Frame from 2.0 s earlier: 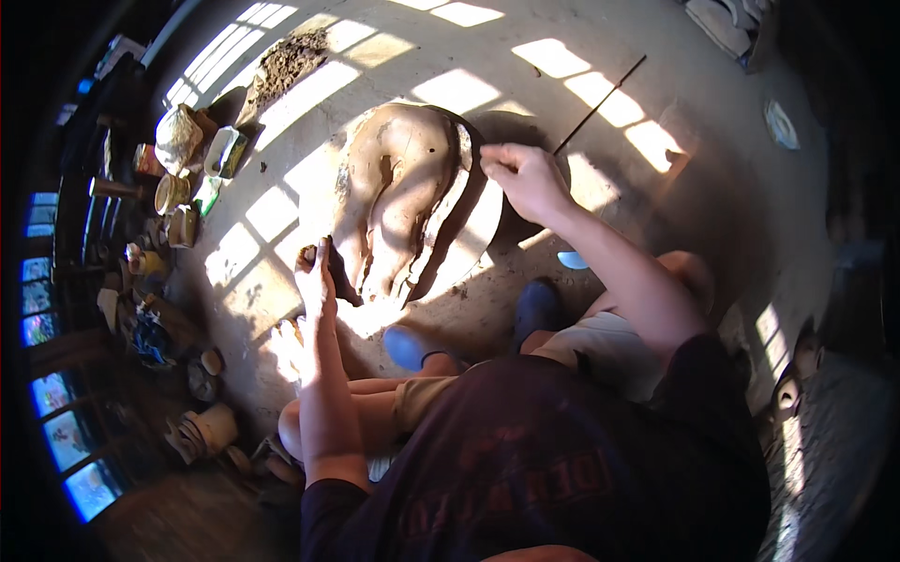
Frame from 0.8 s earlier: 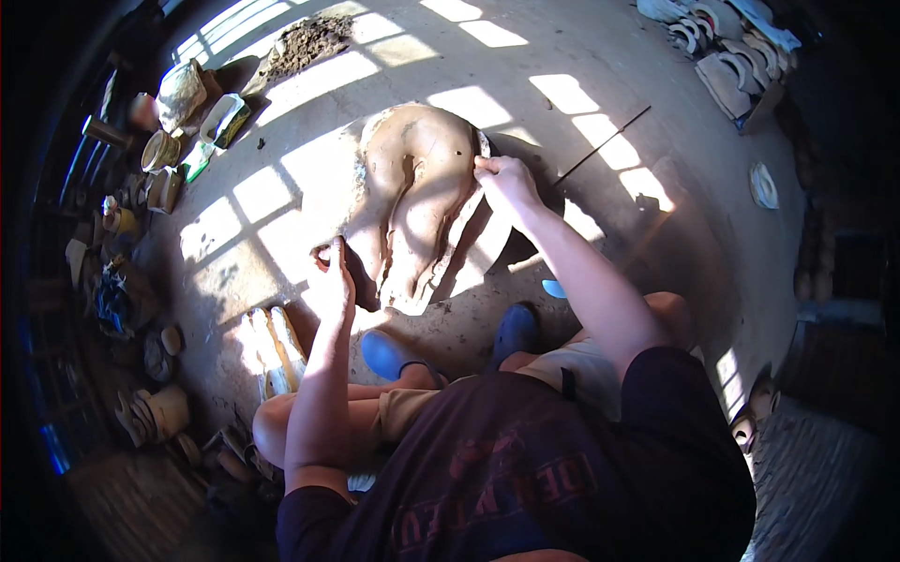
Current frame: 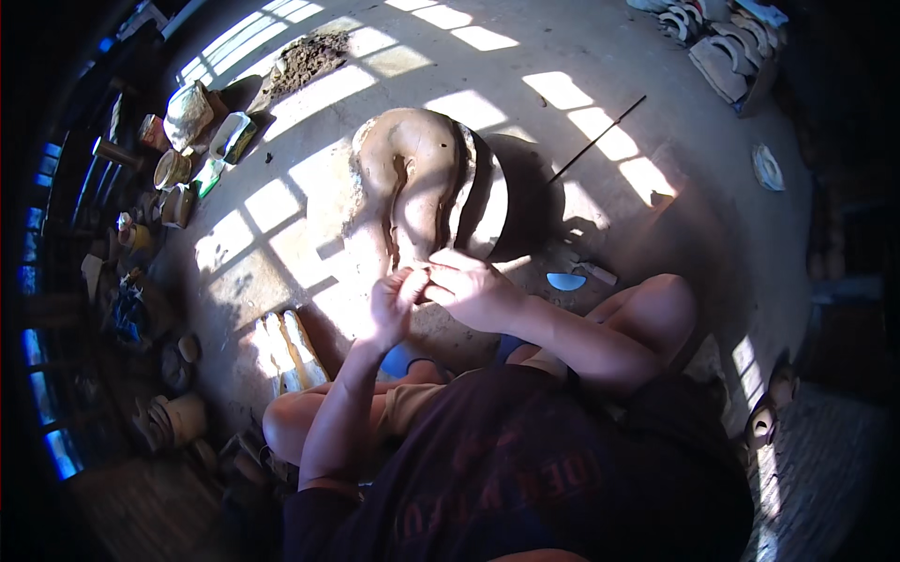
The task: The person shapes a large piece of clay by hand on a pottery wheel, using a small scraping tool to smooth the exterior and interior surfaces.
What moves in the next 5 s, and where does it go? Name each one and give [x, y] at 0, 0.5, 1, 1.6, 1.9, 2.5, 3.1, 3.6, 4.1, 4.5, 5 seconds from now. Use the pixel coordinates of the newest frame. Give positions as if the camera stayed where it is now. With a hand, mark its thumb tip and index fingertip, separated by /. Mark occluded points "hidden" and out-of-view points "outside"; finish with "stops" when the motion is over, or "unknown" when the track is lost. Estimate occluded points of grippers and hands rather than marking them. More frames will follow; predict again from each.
small lump of clay scraps: [416, 285] [390, 264] [334, 259] [355, 262] [358, 262] [370, 273] [435, 287] [348, 270] [377, 270] [382, 273] [463, 296]
left hand: [416, 271]/[427, 281] [390, 253]/[397, 267] [343, 263]/[343, 241] [367, 253]/[360, 253] [365, 258]/[357, 254] [392, 262]/[390, 260] [442, 282]/[450, 295] [361, 264]/[344, 254] [389, 259]/[381, 262] [394, 263]/[391, 263] [461, 284]/[474, 309]
right hand: [433, 291]/[422, 275] [450, 257]/[451, 253] [458, 167]/[461, 156] [459, 211]/[453, 198] [467, 224]/[461, 210] [478, 258]/[471, 248] [458, 291]/[453, 283] [460, 218]/[458, 214] [476, 236]/[481, 241] [492, 246]/[491, 245] [474, 293]/[475, 283]

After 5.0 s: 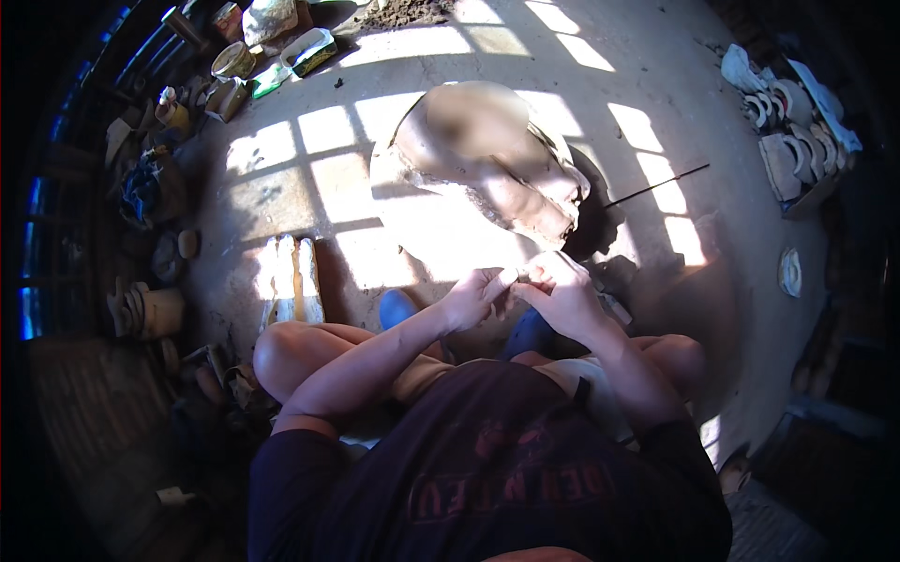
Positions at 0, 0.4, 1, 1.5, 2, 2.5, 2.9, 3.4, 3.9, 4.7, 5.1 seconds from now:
small lump of clay scraps: [508, 285] [505, 278] [372, 179] [361, 184] [372, 181] [381, 193] [377, 194] [366, 178] [371, 177] [399, 207] [403, 217]
left hand: [511, 273]/[512, 300] [514, 271]/[514, 290] [365, 164]/[369, 170] [346, 179]/[356, 176] [380, 171]/[387, 173] [391, 190]/[389, 190] [376, 185]/[387, 187] [365, 167]/[380, 170] [375, 168]/[384, 168] [408, 200]/[409, 199] [410, 212]/[411, 205]
right hand: [525, 286]/[529, 277] [517, 282]/[518, 273] [545, 223]/[542, 217] [545, 185]/[542, 180] [542, 137]/[545, 129] [524, 158]/[524, 156] [556, 179]/[551, 176] [554, 145]/[553, 151] [525, 168]/[524, 164] [541, 211]/[534, 201] [534, 247]/[532, 226]

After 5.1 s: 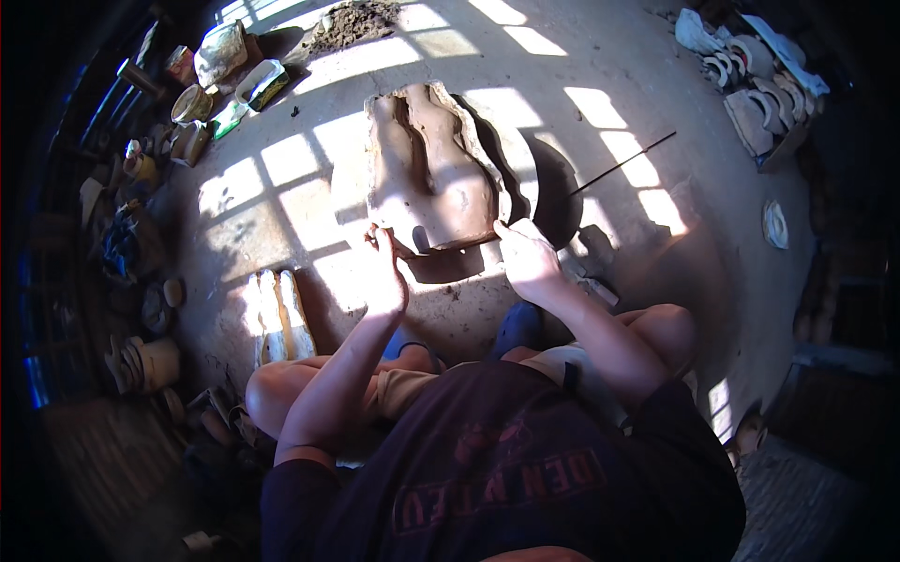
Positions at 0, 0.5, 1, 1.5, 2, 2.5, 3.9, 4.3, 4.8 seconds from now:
blue half-moon scraper: [567, 293] [567, 293] [567, 293] [567, 293] [567, 293] hidden [565, 261] [567, 237] [547, 212]
small lump of clay scraps: [373, 237] [463, 288] [386, 257] [392, 256] [399, 263] [449, 284] hidden hidden hidden
left hand: [377, 232]/[379, 224] [468, 289]/[471, 299] [389, 240]/[376, 245] [403, 247]/[392, 244] [405, 259]/[394, 249] [456, 275]/[460, 280] [361, 208]/[356, 196] [367, 196]/[365, 185] [362, 199]/[359, 185]
right hand: [504, 248]/[499, 227] [475, 301]/[473, 287] [524, 208]/[522, 203] [523, 221]/[517, 213] [524, 217]/[523, 215] [536, 282]/[543, 278] [557, 284]/[557, 279] [570, 230]/[564, 231] [553, 219]/[543, 202]

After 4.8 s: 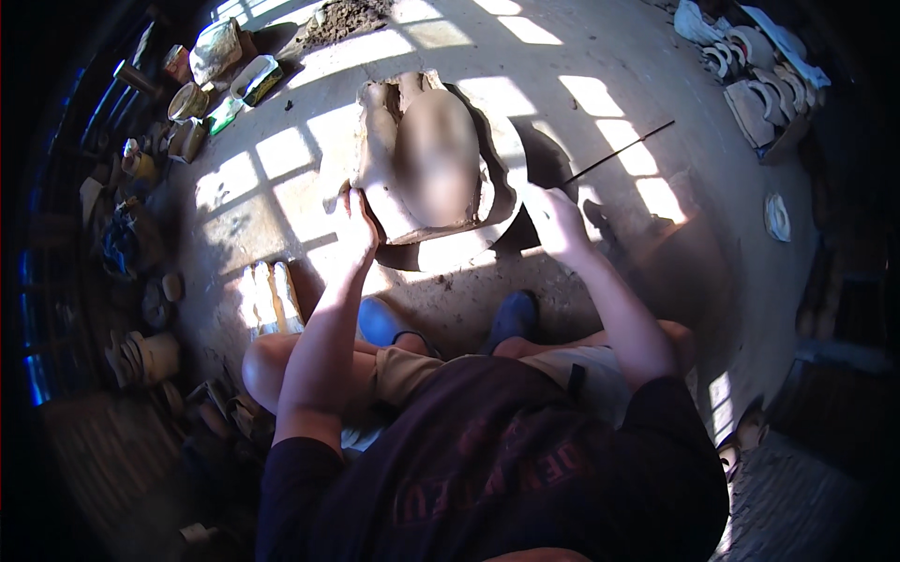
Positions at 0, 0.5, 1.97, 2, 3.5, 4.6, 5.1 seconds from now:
blue half-moon scraper: [526, 195] [512, 206] [487, 187] [491, 188] [471, 149] [462, 125] [468, 103]
right hand: [535, 204]/[525, 187] [518, 211]/[517, 215] [494, 193]/[496, 195] [494, 192]/[497, 193] [473, 151]/[477, 155] [463, 125]/[467, 131] [467, 108]/[470, 113]

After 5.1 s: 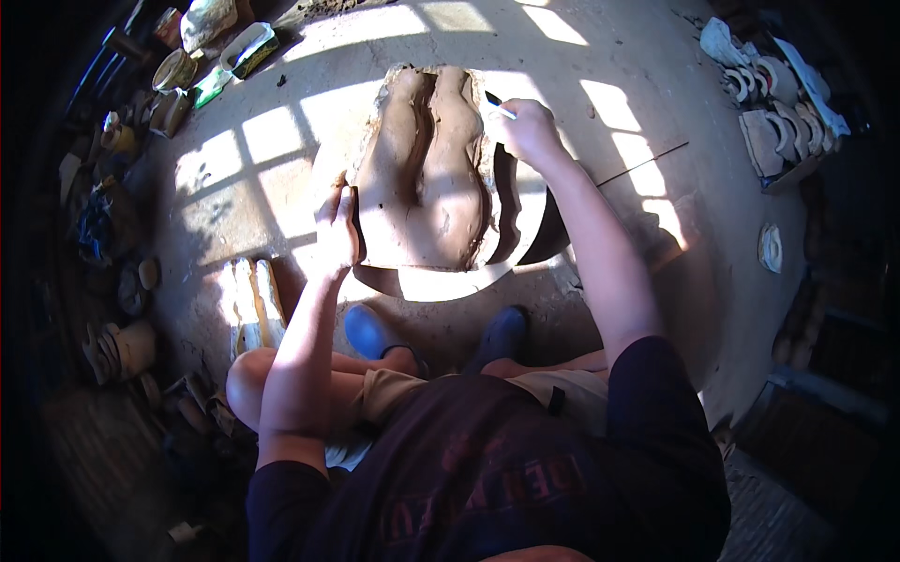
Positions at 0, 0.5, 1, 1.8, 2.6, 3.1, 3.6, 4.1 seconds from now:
large clay figure in plaster mold: [426, 169] [425, 172] [429, 167] [422, 164] [412, 180] [437, 183] [432, 185] [429, 181]
round pottery wheel: [432, 194] [429, 193] [427, 189] [419, 191] [406, 198] [434, 192] [426, 192] [424, 190]
blue half-moon scraper: [498, 108] [496, 94] [492, 73] [487, 98] [534, 174] [535, 135] [519, 145] [513, 162]
left hand: [346, 191]/[346, 174] [349, 188]/[348, 172] [346, 184]/[348, 170] [362, 200]/[353, 188] [294, 182]/[289, 159] [349, 192]/[350, 177] [344, 197]/[341, 181] [347, 218]/[353, 195]
right hand: [495, 115]/[496, 118] [493, 99]/[496, 100] [496, 79]/[500, 81] [488, 96]/[497, 92] [541, 165]/[534, 163] [541, 133]/[542, 129] [520, 143]/[525, 140] [510, 160]/[515, 163]

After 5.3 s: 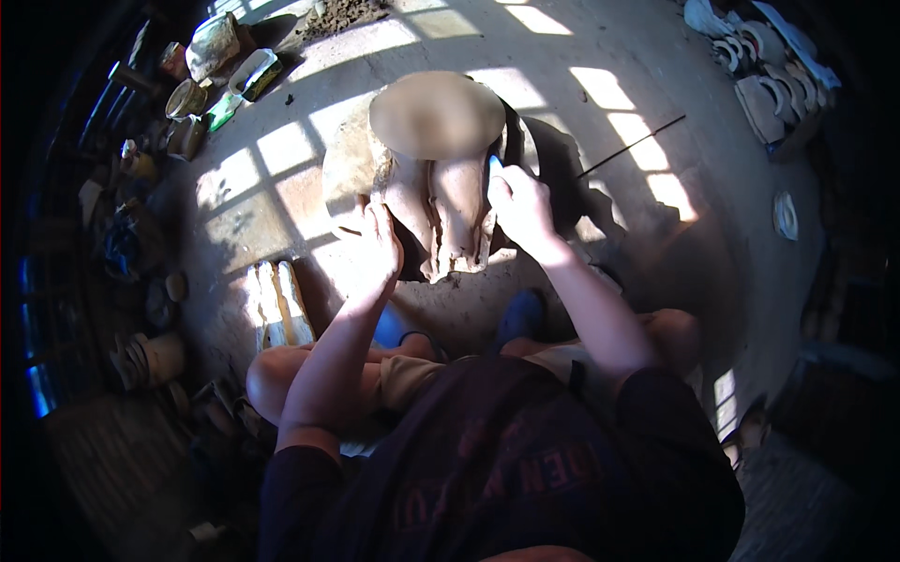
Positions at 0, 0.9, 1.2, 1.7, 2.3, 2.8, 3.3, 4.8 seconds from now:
blue half-moon scraper: [495, 171] [493, 215] [493, 218] [494, 226] [498, 225] [501, 243] [552, 238] [565, 242]
left hand: [380, 220]/[375, 200] [371, 223]/[371, 199] [377, 223]/[374, 201] [380, 225]/[376, 201] [379, 223]/[375, 208] [387, 223]/[377, 211] [367, 207]/[366, 197] [286, 162]/[326, 159]
right hand: [497, 179]/[499, 181] [490, 213]/[501, 223] [489, 222]/[501, 234] [493, 220]/[506, 233] [498, 227]/[505, 239] [497, 239]/[507, 251] [554, 236]/[556, 236] [495, 103]/[484, 113]

